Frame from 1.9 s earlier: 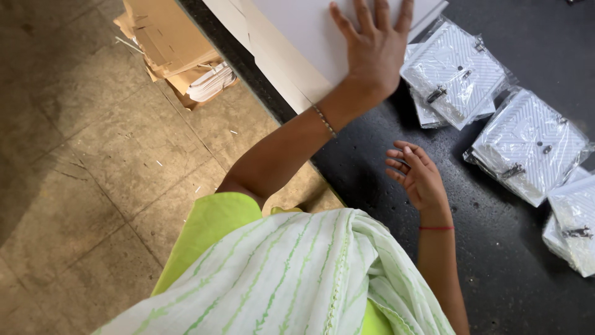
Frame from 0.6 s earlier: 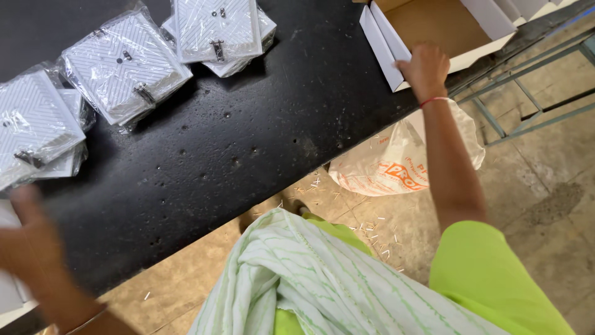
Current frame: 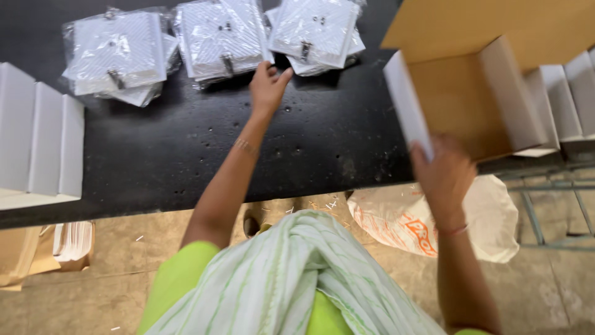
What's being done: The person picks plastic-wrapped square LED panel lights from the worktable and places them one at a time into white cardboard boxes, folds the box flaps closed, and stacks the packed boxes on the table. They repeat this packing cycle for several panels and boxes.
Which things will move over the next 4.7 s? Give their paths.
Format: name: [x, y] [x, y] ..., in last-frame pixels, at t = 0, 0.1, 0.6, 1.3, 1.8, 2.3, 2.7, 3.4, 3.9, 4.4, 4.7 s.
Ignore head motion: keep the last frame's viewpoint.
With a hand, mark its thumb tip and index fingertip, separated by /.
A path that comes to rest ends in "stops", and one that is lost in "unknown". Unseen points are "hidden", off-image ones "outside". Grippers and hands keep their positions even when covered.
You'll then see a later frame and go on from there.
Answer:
white cardboard box: [462, 102] [416, 121] [394, 133] [359, 129] [315, 115] [315, 115] [315, 115] [327, 113] [325, 111] [324, 110] [321, 121]
plastic-wrapped LED panel: [314, 28] [314, 28] [309, 19] [212, 58] [313, 109] [367, 105] [344, 113] [328, 116] [328, 116] [328, 116] [322, 127]
left hand: [290, 68]/[274, 63] [295, 38]/[292, 50] [298, 22]/[286, 36] [157, 54]/[146, 56] [259, 101]/[252, 94] [227, 116]/[204, 105] [214, 111]/[216, 106] [213, 112]/[208, 92] [214, 116]/[208, 100] [348, 172]/[355, 150] [309, 171]/[314, 156]
right hand: [415, 144]/[428, 145] [378, 161]/[388, 161] [350, 161]/[356, 162] [304, 153]/[314, 152] [368, 126]/[358, 119] [414, 68]/[411, 66] [363, 76]/[373, 67] [362, 78]/[361, 71] [393, 130]/[386, 123] [426, 171]/[432, 173] [408, 114]/[418, 100]

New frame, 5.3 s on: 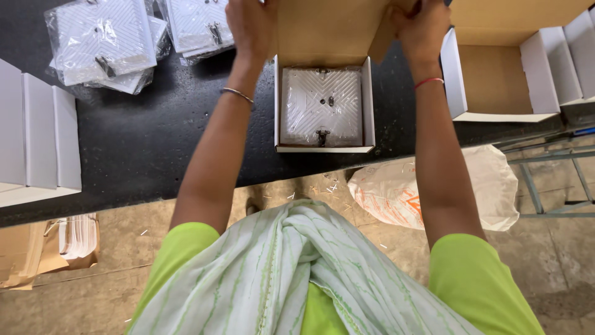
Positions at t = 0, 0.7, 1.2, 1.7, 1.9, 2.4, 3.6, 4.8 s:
white cardboard box: [324, 100] [325, 112] [323, 103] [310, 58] [314, 53] [315, 49] [323, 53] [303, 136]
right hand: [396, 12]/[410, 7] [375, 153]/[371, 120] [366, 156]/[369, 122] [381, 32]/[397, 3] [397, 39]/[397, 17] [392, 8]/outside [373, 47]/[382, 40] [353, 152]/[342, 145]

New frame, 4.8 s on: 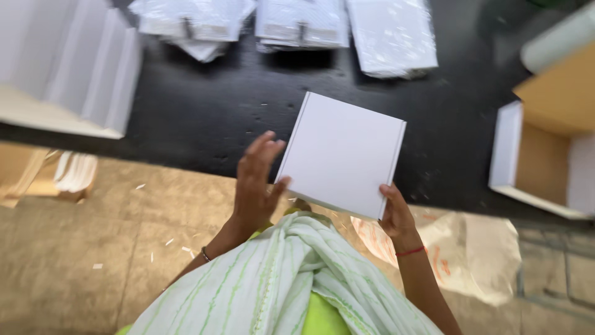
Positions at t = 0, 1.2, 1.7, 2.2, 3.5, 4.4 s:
white cardboard box: [342, 154] [36, 9] outside hidden hidden hidden
white cardboard box: [544, 158] [544, 158] [544, 158] [544, 158] [458, 141] [418, 121]
plastic-wrapped LED panel: [392, 35] [392, 35] [392, 35] [392, 35] [356, 48] [448, 124]
left hand: [289, 178]/[280, 145] [120, 156]/[116, 141] [144, 160]/[144, 147] [227, 141]/[236, 137] [320, 66]/[308, 61] [369, 141]/[366, 115]
right hand: [384, 185]/[373, 174] [110, 55]/outside [131, 87]/[138, 18] [385, 133]/[411, 118] [377, 149]/[396, 135] [463, 143]/[479, 138]

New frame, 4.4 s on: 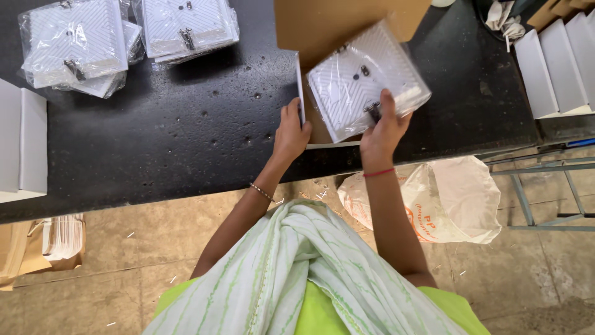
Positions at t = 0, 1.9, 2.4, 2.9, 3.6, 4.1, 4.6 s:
white cardboard box: [335, 88] [320, 102] [325, 105] [320, 106] [316, 103] [299, 57] [302, 51]
plastic-wrapped LED panel: [367, 82] [319, 103] hidden hidden hidden hidden hidden
right hand: [386, 96]/[403, 86] [381, 29]/[387, 17] [386, 107]/[376, 94] [372, 135]/[366, 108] [362, 151]/[365, 112] [373, 26]/[382, 6] [392, 1]/outside

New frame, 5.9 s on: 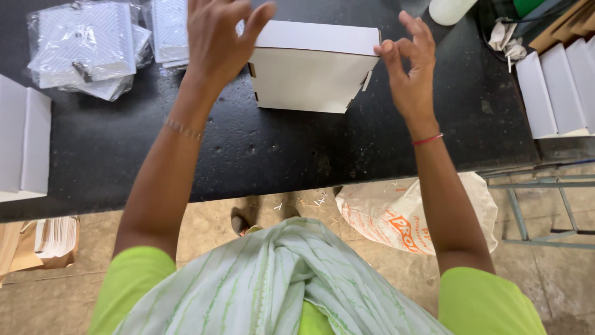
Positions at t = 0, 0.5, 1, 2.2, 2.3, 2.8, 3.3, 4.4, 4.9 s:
white cardboard box: [311, 65] [313, 68] [332, 78] outside outside outside hidden hidden hidden
right hand: [384, 48]/[381, 48] [366, 73]/[378, 67] [392, 126]/[360, 132] outside outside outside [147, 144]/[153, 107] unknown

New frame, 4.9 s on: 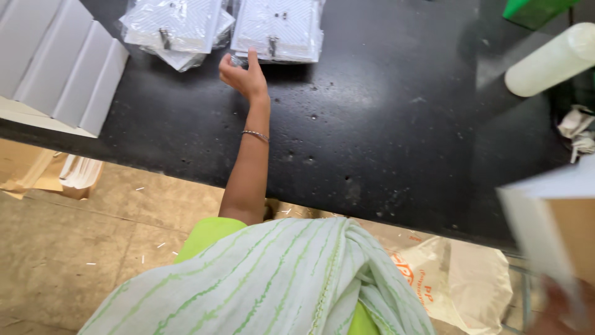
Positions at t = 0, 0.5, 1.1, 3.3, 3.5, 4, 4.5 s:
white cardboard box: hidden [412, 128] [412, 134] [383, 134] [385, 137] [391, 140] [385, 140]
plastic-wrapped LED panel: [277, 26] [280, 25] [281, 53] [382, 140] [382, 140] hidden hidden
plastic-wrapped LED panel: [279, 58] [285, 63] [276, 96] [277, 83] stops
left hand: [251, 44]/[225, 49] [260, 36]/[234, 21] [260, 69]/[248, 52] [381, 13]/[364, 14] [388, 22]/[379, 20] [341, 112]/[352, 118] [327, 171]/[340, 142]

